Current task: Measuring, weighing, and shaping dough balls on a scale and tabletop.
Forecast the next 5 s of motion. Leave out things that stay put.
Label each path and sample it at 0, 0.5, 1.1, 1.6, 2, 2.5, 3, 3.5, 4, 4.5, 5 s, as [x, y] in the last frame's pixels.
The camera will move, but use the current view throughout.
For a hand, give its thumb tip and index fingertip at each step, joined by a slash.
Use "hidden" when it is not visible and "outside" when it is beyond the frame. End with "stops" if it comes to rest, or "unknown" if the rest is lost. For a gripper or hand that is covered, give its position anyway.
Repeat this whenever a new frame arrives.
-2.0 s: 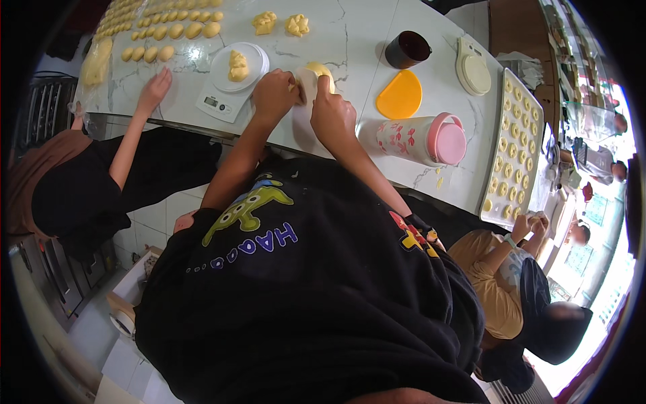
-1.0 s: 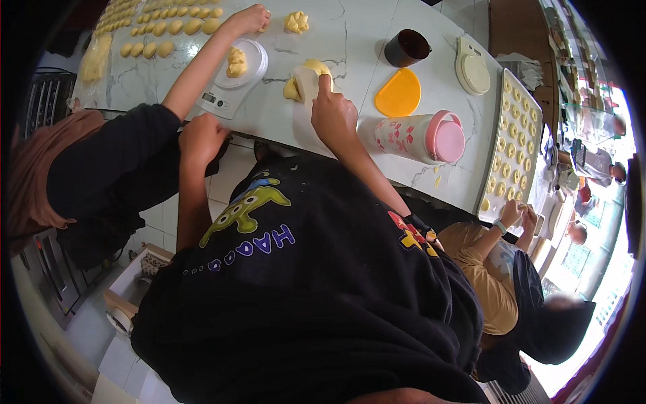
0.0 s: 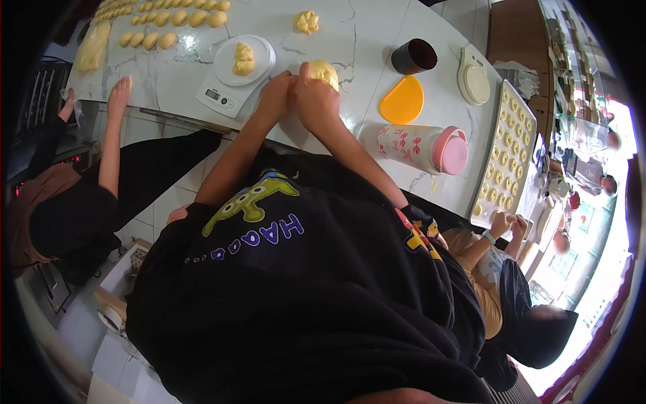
white plastic dough scraper: [317, 89] [323, 89] [349, 94] [354, 98] [349, 108] [326, 98] [247, 63] [252, 79] [382, 79] [370, 85] [365, 88]
small yellow dough portion: [243, 59] [247, 56] [248, 58] [246, 57] [246, 52] [248, 60] [240, 69] [243, 64] [246, 59] [254, 34] [263, 10]
left hand: [301, 88]/[300, 80] [249, 43]/[247, 36] [238, 30]/[224, 20] [249, 53]/[243, 41] [261, 49]/[248, 35] [251, 46]/[247, 40] [241, 47]/[241, 41] [233, 42]/[231, 28] [316, 86]/[317, 70] [270, 52]/[268, 27] [271, 4]/outside
right hand: [305, 93]/[310, 71] [334, 81]/[351, 66] [361, 90]/[380, 80] [367, 93]/[385, 81] [363, 100]/[378, 86] [337, 91]/[353, 74] [254, 64]/[270, 46] [265, 68]/[286, 46] [400, 79]/[418, 75] [389, 83]/[404, 73] [382, 87]/[397, 78]

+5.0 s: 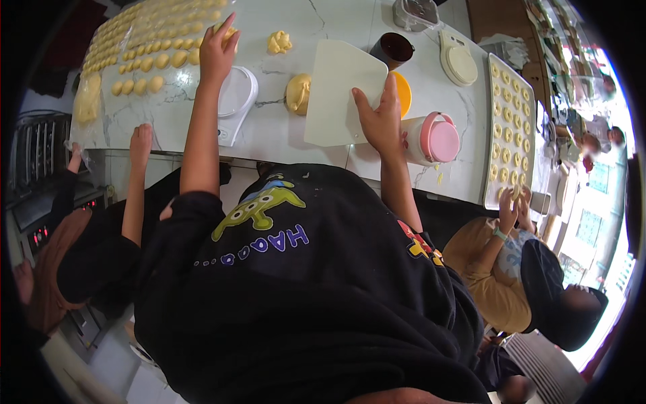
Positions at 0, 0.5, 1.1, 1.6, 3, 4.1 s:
white plastic dough scraper: [341, 93] [344, 100] [286, 91] [289, 120] [347, 102] hidden
small yellow dough portion: [231, 40] [249, 40] stops
small yellow dough portion: hidden hidden [283, 102] [267, 95] [218, 88] [218, 88]
left hand: [237, 33]/[237, 17] [284, 52]/[273, 20] [286, 104]/[286, 85] [274, 94]/[267, 82] [308, 90]/[302, 75] [287, 111]/[287, 101]
right hand: [357, 88]/[370, 75] [356, 96]/[373, 86] [293, 108]/[296, 90] [285, 87]/[290, 68] [357, 102]/[375, 92] [288, 105]/[293, 85]

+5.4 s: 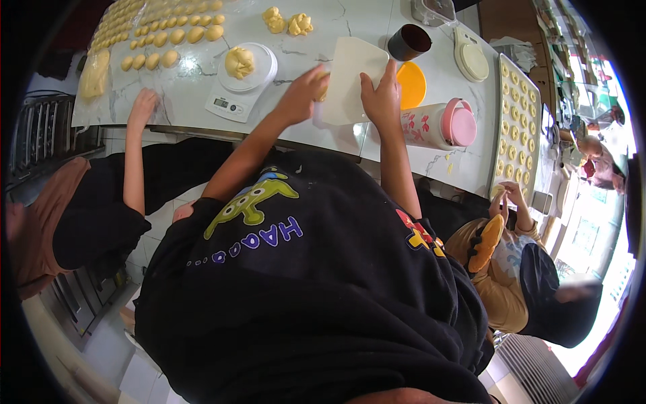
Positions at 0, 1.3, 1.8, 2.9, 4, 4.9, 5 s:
white plastic dough scraper: [353, 81] [333, 87] [335, 82] [320, 95] [317, 103] [351, 94] [345, 95]
large yellow dough lump: [322, 86] [309, 88] [309, 88] hidden hidden [324, 86] [325, 86]
small yellow dough portion: [239, 63] [247, 56] [263, 54] [241, 62] stops
left hand: [316, 94]/[330, 71] [249, 55]/[246, 41] [281, 50]/[273, 46] [241, 51]/[239, 38] [297, 100]/[295, 94] [305, 100]/[305, 86] [304, 100]/[305, 86]
right hand: [365, 73]/[384, 61] [341, 77]/[355, 58] [346, 75]/[363, 60] [329, 87]/[345, 65] [323, 96]/[336, 72] [362, 88]/[386, 73] [359, 93]/[384, 79]

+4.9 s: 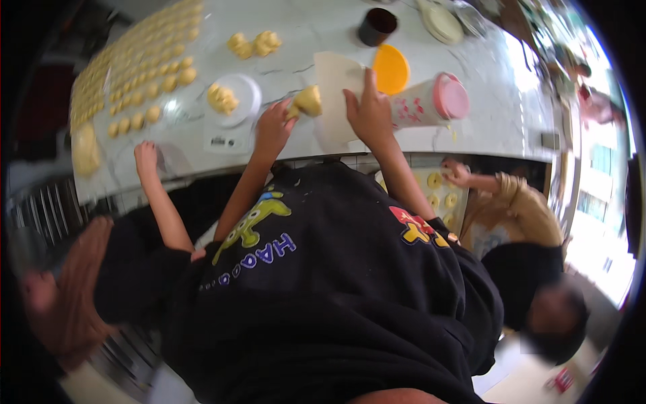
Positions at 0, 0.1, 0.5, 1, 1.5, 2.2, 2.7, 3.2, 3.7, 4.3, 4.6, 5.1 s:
white plastic dough scraper: [336, 98] [331, 101] [328, 106] [277, 121] [297, 154] [286, 270] [349, 359] [319, 375] [327, 379] [322, 375] [326, 370] [322, 344]
small yellow dough portion: [222, 98] [222, 98] [224, 102] [231, 96] [243, 88] [239, 74] stops
left hand: [295, 116]/[289, 103] [293, 116]/[289, 103] [238, 94]/[231, 81] [225, 96]/[231, 81] [254, 114]/[255, 93] [288, 244]/[292, 239] [352, 342]/[358, 343] [320, 364]/[327, 366] [329, 371]/[329, 369] [322, 367]/[323, 364] [324, 363]/[326, 357] [312, 303]/[315, 294]
right hand: [344, 89]/[362, 67] [343, 95]/[361, 73] [335, 108]/[352, 88] [288, 117]/[305, 90] [304, 155]/[329, 134] [298, 295]/[314, 284] [340, 377]/[357, 377] [317, 388]/[325, 391] [325, 390]/[331, 393] [324, 386]/[331, 388] [331, 382]/[339, 382] [329, 347]/[341, 345]

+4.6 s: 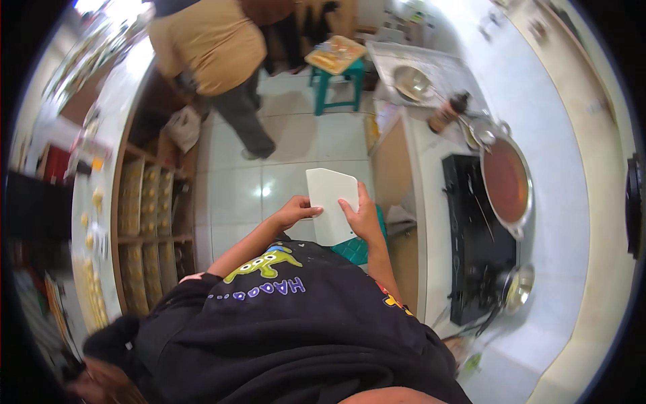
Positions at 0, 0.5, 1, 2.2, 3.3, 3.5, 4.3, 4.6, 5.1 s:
white plastic dough scraper: [331, 205] [226, 205] [176, 204] [95, 219] [89, 238] [91, 238] [88, 177] [90, 185] [89, 187]
small yellow dough portion: [91, 234] [91, 234] [91, 234] [101, 240] [101, 247] [101, 246] [98, 242] stops
left hand: [321, 207]/[325, 205] [191, 212]/[193, 208] [117, 232]/[117, 228] [99, 238]/[97, 242] [98, 245]/[97, 246] [95, 244]/[93, 244] [108, 205]/[106, 205] [106, 209]/[104, 209] [99, 236]/[96, 234]
right hand: [342, 197]/[350, 183] [227, 196]/[224, 180] [169, 194]/[165, 179] [91, 215]/[86, 211] [87, 235]/[81, 229] [88, 233]/[82, 227] [85, 169]/[84, 161] [87, 177]/[85, 168] [87, 179]/[85, 170]

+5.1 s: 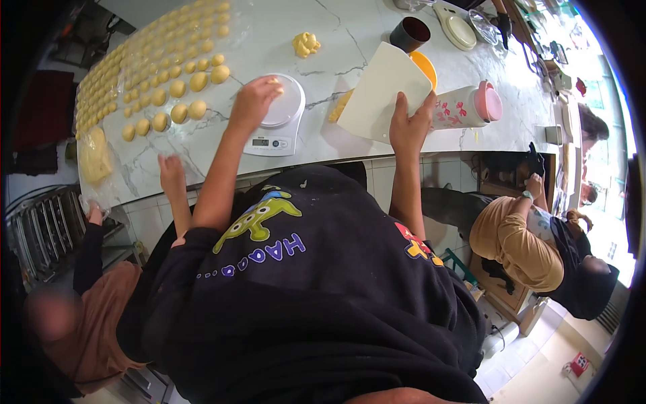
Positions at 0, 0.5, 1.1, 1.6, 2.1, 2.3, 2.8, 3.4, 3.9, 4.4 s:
white plastic dough scraper: [384, 93] [392, 104] [361, 102] [354, 102] [375, 100] [385, 104] [381, 120] [346, 105] [389, 106] [357, 124]
large yellow dough lump: [342, 105] [342, 105] [345, 103] [349, 99] [353, 95] [353, 95] [353, 102] [352, 104] [350, 105] [340, 111]
small yellow dough portion: [273, 87] [261, 53] [269, 50] stops
small yellow dough portion: hidden hidden hidden [339, 94] [280, 95] stops
left hand: [278, 91]/[279, 78] [308, 66]/[298, 33] [347, 112]/[348, 88] [340, 99]/[340, 84] [280, 89]/[279, 82] [324, 85]/[329, 66] [344, 106]/[359, 91] [332, 106]/[330, 94] [298, 87]/[287, 64] [332, 113]/[343, 99]
right hand: [403, 92]/[420, 83] [409, 103]/[428, 94] [366, 112]/[384, 93] [362, 89]/[377, 75] [390, 96]/[405, 85] [400, 98]/[414, 89] [395, 113]/[412, 99] [354, 92]/[370, 78] [402, 101]/[420, 90] [366, 118]/[385, 97]

